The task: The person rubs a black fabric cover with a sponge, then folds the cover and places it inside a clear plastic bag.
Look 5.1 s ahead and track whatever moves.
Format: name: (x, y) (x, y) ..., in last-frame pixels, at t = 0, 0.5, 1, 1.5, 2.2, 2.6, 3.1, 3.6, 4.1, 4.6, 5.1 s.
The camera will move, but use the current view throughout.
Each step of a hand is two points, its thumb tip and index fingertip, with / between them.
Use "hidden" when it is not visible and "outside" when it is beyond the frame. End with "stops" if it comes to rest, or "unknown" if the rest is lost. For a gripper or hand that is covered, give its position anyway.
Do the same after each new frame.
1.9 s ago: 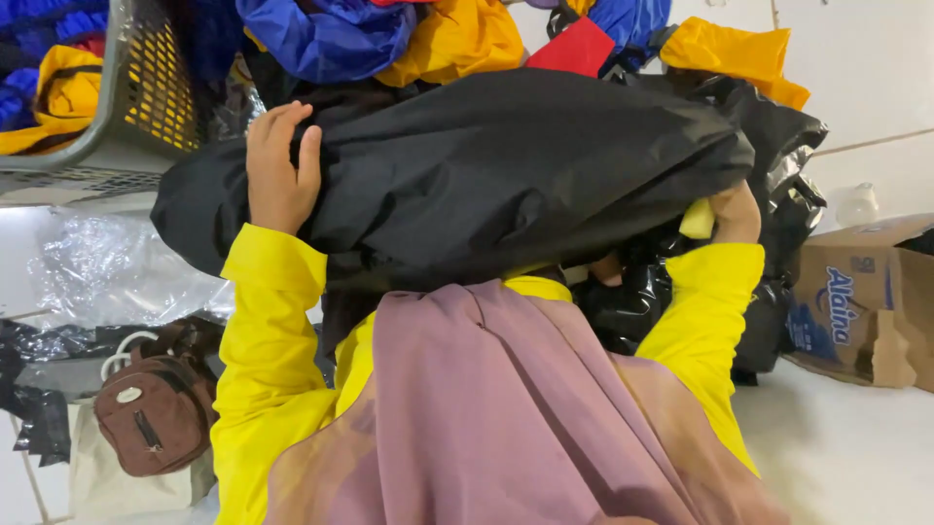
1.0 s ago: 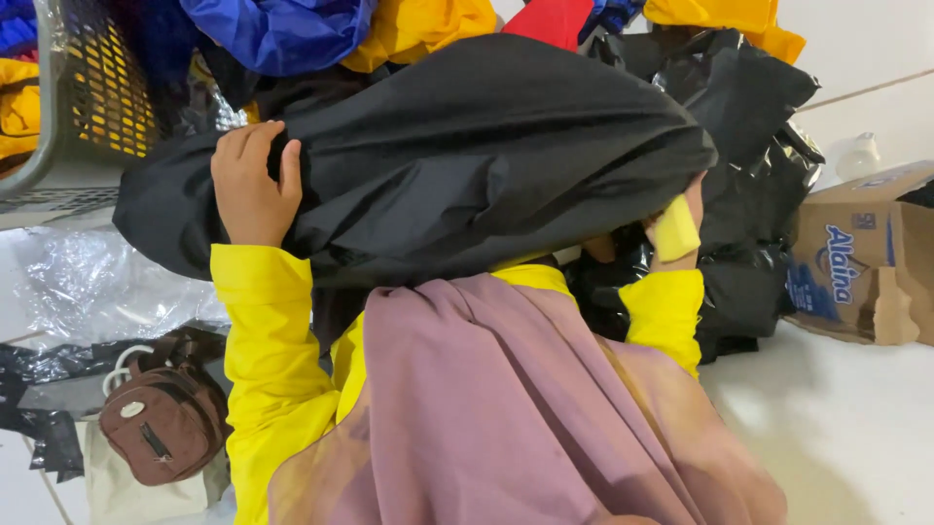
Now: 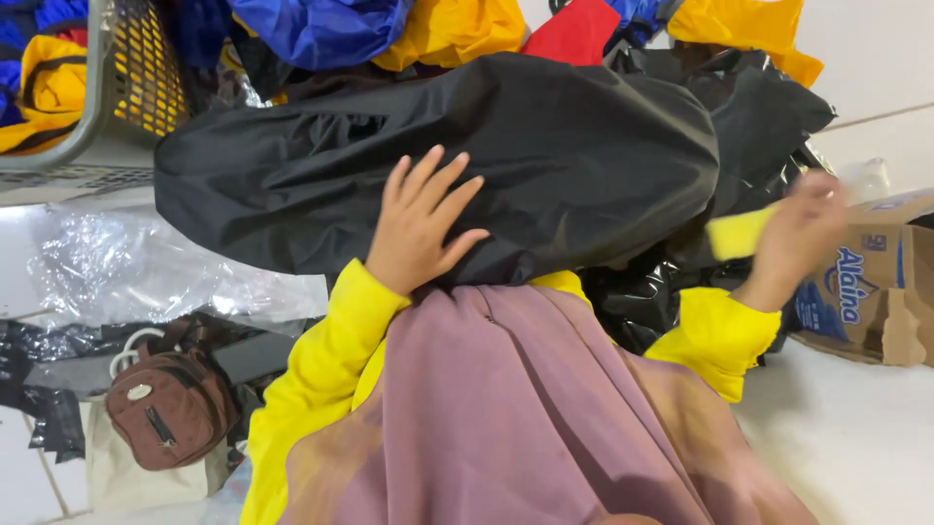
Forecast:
yellow sponge: (741, 233) (508, 219) (546, 182) (617, 137) (497, 197) (634, 94) (583, 100) (490, 173) (493, 217) (600, 129) (619, 115)
left hand: (481, 230)/(475, 184) (487, 229)/(490, 191) (494, 221)/(497, 210) (479, 205)/(476, 183) (447, 194)/(452, 184) (436, 205)/(443, 189) (437, 208)/(441, 193) (433, 207)/(441, 194) stops
right hand: (777, 191)/(777, 183) (497, 230)/(505, 191) (550, 181)/(598, 156) (611, 140)/(641, 108) (501, 185)/(509, 150) (624, 103)/(646, 57) (569, 116)/(572, 80) (479, 187)/(476, 154) (482, 219)/(478, 179) (596, 134)/(615, 92) (596, 127)/(618, 86)

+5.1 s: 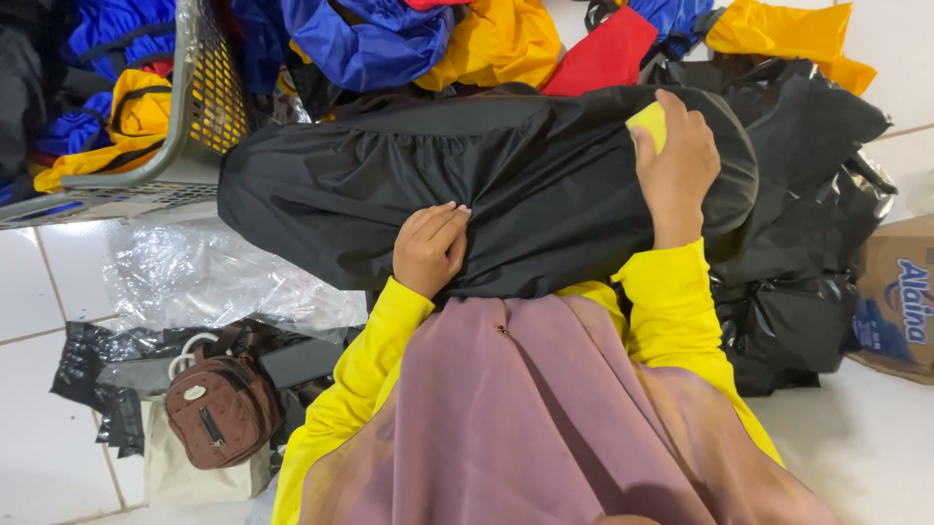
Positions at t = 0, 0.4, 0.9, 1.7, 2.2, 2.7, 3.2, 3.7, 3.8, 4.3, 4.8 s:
black fabric cover: (493, 195) (490, 196) (490, 191) (489, 186) (488, 187) (474, 187) (483, 185) (501, 173) (510, 171) (488, 184) (491, 178)
yellow sponge: (649, 125) (554, 184) (537, 222) (689, 157) (568, 196) (546, 159) (509, 76) (329, 245) (334, 203) (315, 237) (333, 138)
left hand: (462, 221)/(469, 210) (463, 221)/(468, 212) (461, 218)/(468, 207) (443, 208)/(448, 189) (418, 158)/(416, 136) (282, 179)/(252, 155) (246, 172)/(219, 154) (252, 186)/(221, 170) (252, 198)/(220, 182) (234, 215)/(204, 202) (231, 220)/(205, 202)
right hand: (625, 138)/(648, 96) (536, 209)/(534, 168) (522, 231)/(519, 194) (656, 165)/(671, 142) (548, 227)/(570, 188) (550, 156)/(582, 113) (500, 95)/(501, 86) (336, 255)/(300, 240) (346, 224)/(319, 201) (317, 223)/(295, 177) (338, 146)/(327, 96)

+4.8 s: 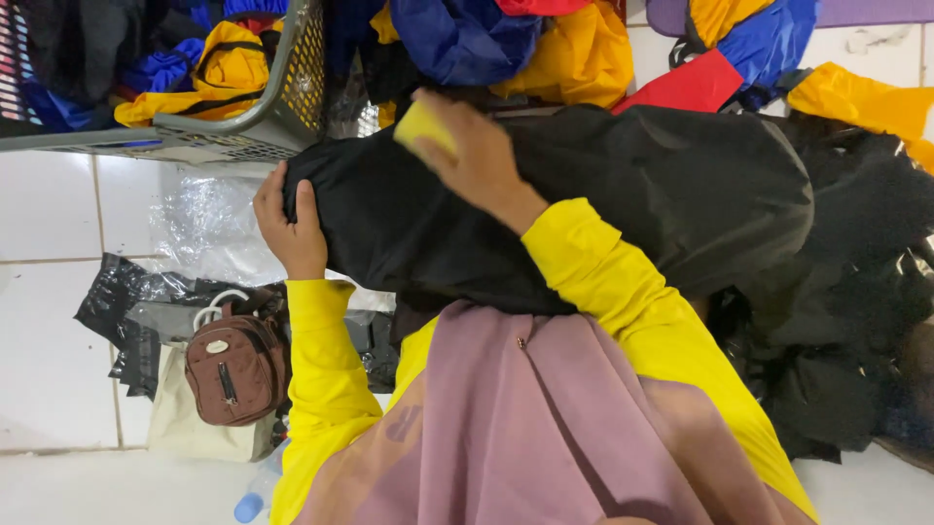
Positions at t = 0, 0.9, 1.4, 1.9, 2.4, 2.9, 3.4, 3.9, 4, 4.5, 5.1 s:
black fabric cover: (555, 197) (565, 202) (502, 190) (502, 190) (502, 190) (559, 204) (564, 202) (530, 191) (523, 197) (520, 195) (516, 190)
yellow sponge: (423, 128) (421, 212) (458, 259) (499, 209) (694, 177) (683, 234) (628, 247) (552, 246) (569, 209) (520, 237) (507, 223)
left hand: (306, 185)/(286, 163) (304, 171)/(283, 153) (326, 319)/(368, 215) (599, 483)/(634, 493) (415, 445)/(456, 427) (515, 268)/(544, 243) (427, 211)/(416, 171) (251, 196)/(292, 182) (246, 193)/(291, 177) (243, 177)/(279, 182) (263, 154)/(254, 150)
right hand: (425, 137)/(429, 87) (430, 231)/(406, 198) (473, 254)/(459, 214) (508, 218)/(518, 171) (669, 190)/(703, 160) (654, 254)/(687, 234) (615, 261)/(635, 232) (553, 245)/(566, 208) (558, 228)/(575, 194) (522, 241)/(539, 207) (515, 226)/(531, 200)

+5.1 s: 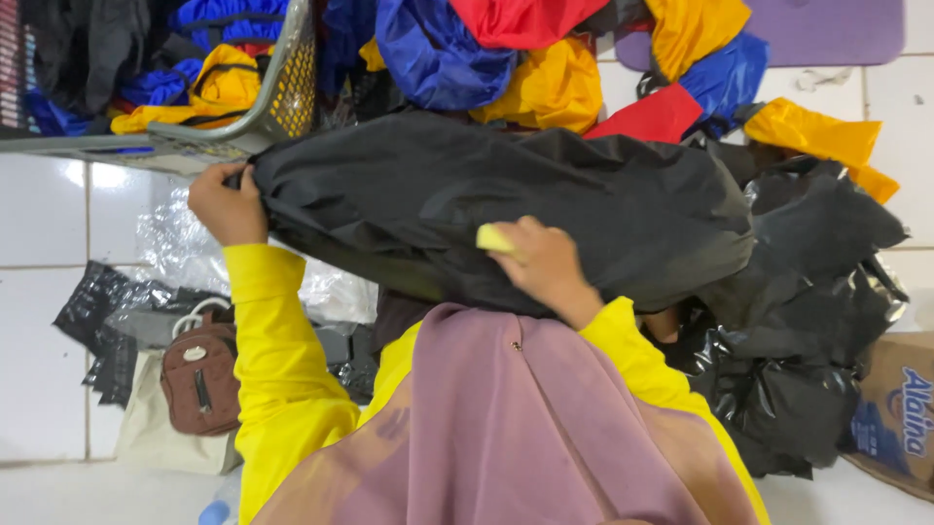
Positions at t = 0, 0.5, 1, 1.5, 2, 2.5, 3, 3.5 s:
black fabric cover: (504, 209) (499, 206) (498, 208) (484, 199) (525, 205) (559, 199) (518, 203) (526, 204)
yellow sponge: (496, 239) (553, 170) (459, 236) (581, 173) (480, 242) (484, 243) (635, 197) (708, 259)
black padded seat: hidden hidden (405, 271) (415, 269) (426, 269) (426, 269) (415, 251) (438, 253)
left hand: (254, 173)/(246, 169) (259, 142)/(255, 157) (258, 130)/(256, 140) (211, 162)/(225, 146) (303, 139)/(305, 136) (378, 75)/(373, 57) (295, 136)/(298, 115) (362, 202)/(319, 162)
right hand: (504, 243)/(518, 218) (534, 186)/(555, 170) (462, 251)/(460, 224) (571, 185)/(592, 166) (479, 255)/(483, 228) (482, 253)/(484, 226) (611, 215)/(633, 197) (715, 265)/(726, 252)

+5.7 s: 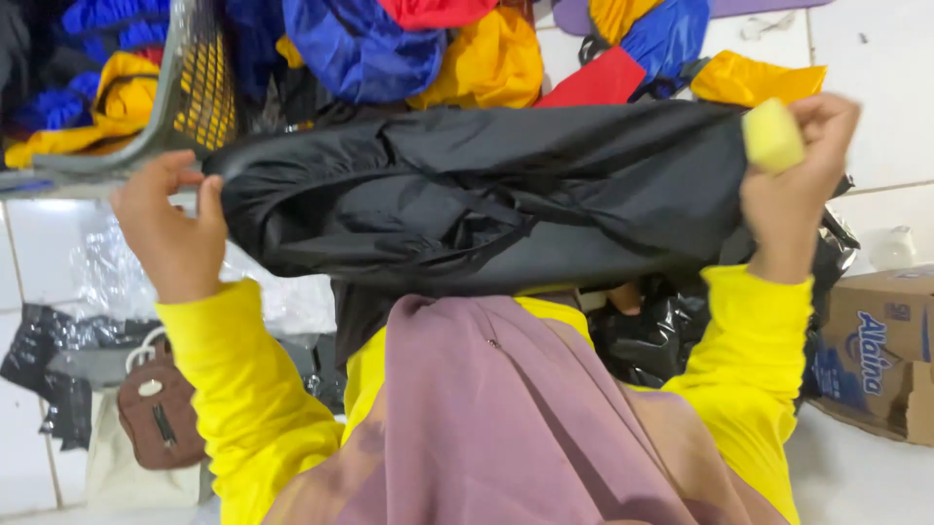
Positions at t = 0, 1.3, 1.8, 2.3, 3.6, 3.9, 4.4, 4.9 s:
black fabric cover: (489, 197) (444, 134) (492, 206) (494, 137) (506, 173) (520, 181) (533, 186) (526, 191)
yellow sponge: (772, 136) (741, 97) hidden hidden (684, 209) (576, 218) (622, 196) (569, 242)
left hand: (220, 182)/(199, 152) (169, 216)/(166, 174) (120, 213)/(110, 166) (93, 184)/(102, 192) (557, 231)/(568, 204) (552, 230)/(558, 187) (566, 241)/(578, 238) (544, 292)/(562, 235)
right hand: (782, 143)/(807, 107) (728, 118)/(749, 79) unknown

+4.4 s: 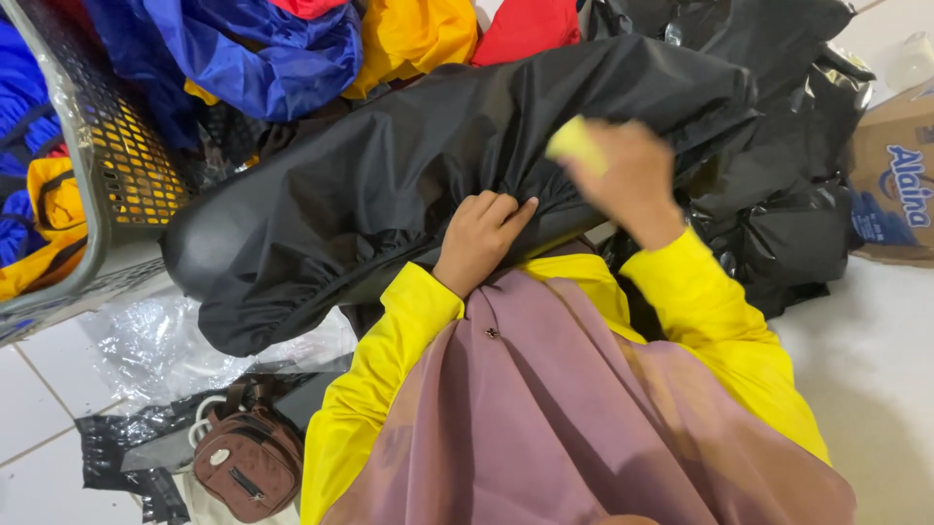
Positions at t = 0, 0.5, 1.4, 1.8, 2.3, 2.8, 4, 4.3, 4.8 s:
black fabric cover: (474, 168) (476, 171) (471, 178) (464, 169) (433, 165) (402, 200) (352, 201) (360, 193) (366, 164)
yellow sponge: (575, 143) (531, 212) (637, 59) (517, 106) (434, 213) (410, 132) (282, 164) (292, 175) (263, 234)
left hand: (527, 213)/(538, 205) (528, 266)/(525, 204) (528, 271)/(532, 207) (529, 268)/(530, 207) (470, 242)/(455, 217) (444, 246)/(436, 225) (373, 261)/(358, 244) (358, 269)/(335, 246) (363, 260)/(351, 241)
right hand: (565, 159)/(591, 129) (542, 197)/(551, 170) (617, 79)/(653, 57) (509, 133)/(529, 108) (434, 223)/(426, 188) (401, 138)/(423, 108) (294, 185)/(301, 149) (308, 201)/(308, 168) (277, 251)/(272, 221)

